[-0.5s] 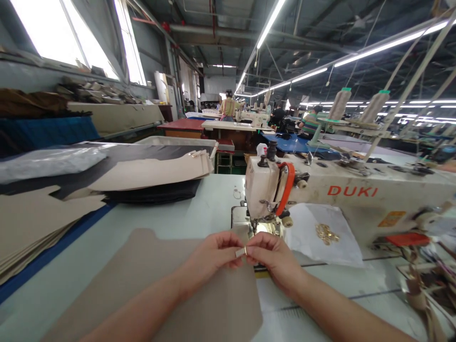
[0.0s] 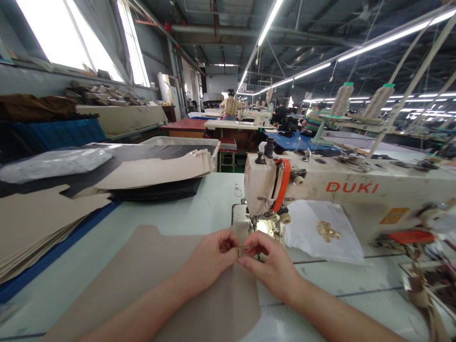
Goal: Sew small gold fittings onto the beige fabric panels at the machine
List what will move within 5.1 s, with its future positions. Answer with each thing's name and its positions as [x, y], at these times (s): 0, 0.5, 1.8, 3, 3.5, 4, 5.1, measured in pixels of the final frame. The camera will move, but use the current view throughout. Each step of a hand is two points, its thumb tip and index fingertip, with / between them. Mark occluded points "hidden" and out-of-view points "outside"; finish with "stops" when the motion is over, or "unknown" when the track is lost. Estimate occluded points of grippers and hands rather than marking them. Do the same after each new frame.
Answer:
beige fabric panel: [162, 280] [162, 280] [162, 280] [157, 294] stops
small beige fabric tab: [239, 251] [243, 244] [246, 248] [247, 242] [250, 246] [249, 251] [249, 251]
left hand: [235, 254]/[236, 253] [241, 248]/[234, 249] [241, 249]/[240, 242] [241, 249]/[245, 257] [241, 250]/[244, 257] [244, 248]/[245, 256] [249, 250]/[250, 258]
right hand: [242, 259]/[245, 253] [247, 246]/[247, 252] [251, 250]/[249, 255] [248, 248]/[251, 251] [262, 275]/[260, 276] [250, 283]/[249, 281] [251, 283]/[249, 284]

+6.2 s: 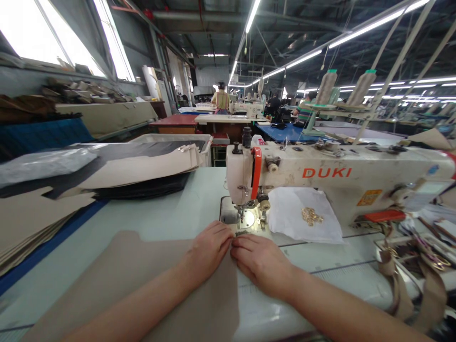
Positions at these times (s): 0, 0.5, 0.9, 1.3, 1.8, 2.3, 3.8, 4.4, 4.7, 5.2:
beige fabric panel: [146, 282] [141, 288] [142, 285] [152, 274] [174, 246] [177, 240] [177, 247] [176, 247] [177, 248] [126, 301]
small beige fabric tab: [234, 237] [233, 238] [232, 237] [235, 233] [241, 217] [241, 215] hidden hidden hidden hidden
left hand: [231, 238]/[234, 245] [230, 240]/[235, 244] [225, 244]/[235, 241] [231, 241]/[237, 242] [236, 224]/[243, 224] [236, 220]/[242, 221] [238, 221]/[242, 219] [238, 221]/[243, 220] [238, 220]/[243, 220] [213, 287]/[223, 247]
right hand: [234, 259]/[232, 260] [234, 259]/[235, 259] [235, 259]/[237, 262] [238, 254]/[240, 256] [243, 236]/[243, 237] [244, 233]/[242, 234] [244, 241]/[242, 242] [243, 241]/[242, 243] [244, 240]/[242, 241] [234, 266]/[229, 266]

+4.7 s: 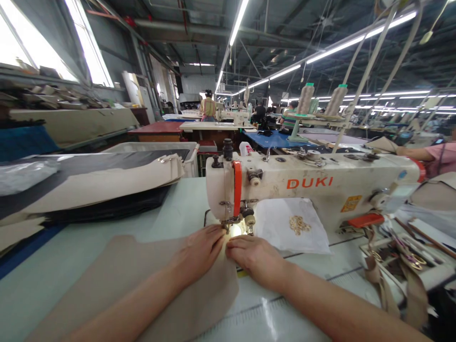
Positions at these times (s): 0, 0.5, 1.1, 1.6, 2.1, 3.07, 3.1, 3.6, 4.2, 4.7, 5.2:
beige fabric panel: [148, 283] outside outside [110, 185] [103, 188] stops
beige fabric panel: [16, 233] [16, 233] [16, 233] [16, 233] [36, 277] outside outside outside [145, 341] [108, 311] [108, 311]
small beige fabric tab: hidden hidden hidden hidden hidden hidden hidden hidden hidden [184, 303] [205, 272]
left hand: [223, 239]/[229, 237] [192, 329]/[204, 276] outside/[15, 135] [130, 200]/[127, 189] unknown
right hand: [229, 262]/[228, 263] [217, 299]/[212, 297] [220, 287]/[208, 281] [218, 286]/[208, 282] [222, 290]/[211, 288] outside outside/[164, 341] outside/[168, 327] outside/[175, 324] [195, 303]/[189, 290] [209, 268]/[212, 266]

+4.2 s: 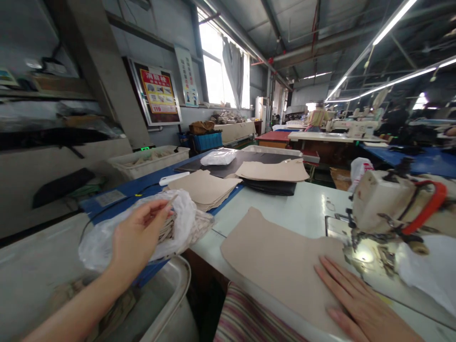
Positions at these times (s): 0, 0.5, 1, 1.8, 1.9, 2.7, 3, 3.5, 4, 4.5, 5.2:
beige fabric panel: [285, 266] [266, 235] stops
small beige fabric tab: [172, 199] [329, 260] [346, 251] [346, 247] [346, 248] [354, 249] [352, 251] [352, 251] [353, 257] [348, 256] [349, 252]
left hand: [171, 210]/[171, 206] [330, 267]/[326, 250] [341, 254]/[339, 243] [350, 254]/[347, 251] [349, 253]/[346, 252] [355, 245]/[347, 245] [356, 243]/[346, 248] [357, 239]/[346, 248] [357, 258]/[344, 255] [354, 254]/[340, 255] [354, 254]/[345, 254]
right hand: [331, 309]/[317, 269] [341, 266]/[331, 255] [358, 250]/[350, 252] [357, 246]/[353, 250] [356, 246]/[352, 250] [363, 248]/[357, 251] [357, 255]/[353, 257] [354, 256]/[350, 259] [357, 257]/[359, 262] outside outside/[435, 280]

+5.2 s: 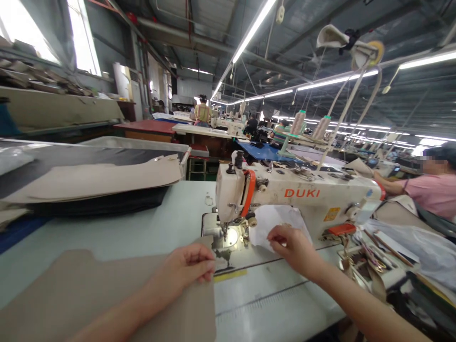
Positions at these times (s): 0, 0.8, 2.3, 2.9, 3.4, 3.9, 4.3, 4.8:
small beige fabric tab: [214, 263] [205, 260] [209, 257] [201, 253] [202, 255] [204, 257] [207, 256] [209, 255]
small gold ring fitting: [270, 241] [216, 255] [212, 256] [209, 250] [210, 250] [208, 253] [208, 256] [215, 254]
left hand: [217, 264]/[212, 267] [203, 261]/[206, 268] [203, 262]/[212, 260] [206, 256]/[207, 261] [204, 257]/[206, 263] [202, 259]/[205, 267] [205, 254]/[210, 251] [207, 254]/[204, 255]
right hand: [274, 242]/[267, 243] [211, 265]/[210, 259] [213, 262]/[203, 269] [206, 257]/[201, 257] [211, 255]/[208, 259] [214, 261]/[208, 264] [210, 258]/[214, 261] [213, 252]/[220, 252]

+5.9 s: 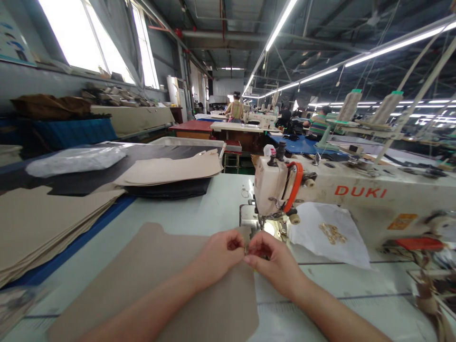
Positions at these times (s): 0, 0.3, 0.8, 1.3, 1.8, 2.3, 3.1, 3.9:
beige fabric panel: [164, 279] [164, 279] [164, 279] [164, 279] [164, 279] [164, 279] [164, 279] [176, 298]
small beige fabric tab: [246, 251] [248, 249] [251, 244] [250, 245] [252, 246] [251, 244] [255, 245] [256, 245]
left hand: [242, 254]/[243, 254] [240, 252]/[241, 253] [251, 249]/[244, 248] [249, 246]/[242, 244] [252, 246]/[250, 247] [249, 247]/[248, 255] [240, 245]/[244, 238] [250, 249]/[254, 255]
right hand: [245, 261]/[251, 255] [251, 253]/[251, 255] [254, 246]/[258, 249] [250, 247]/[257, 245] [252, 244]/[254, 249] [255, 248]/[249, 249] [261, 249]/[257, 252] [257, 249]/[261, 252]

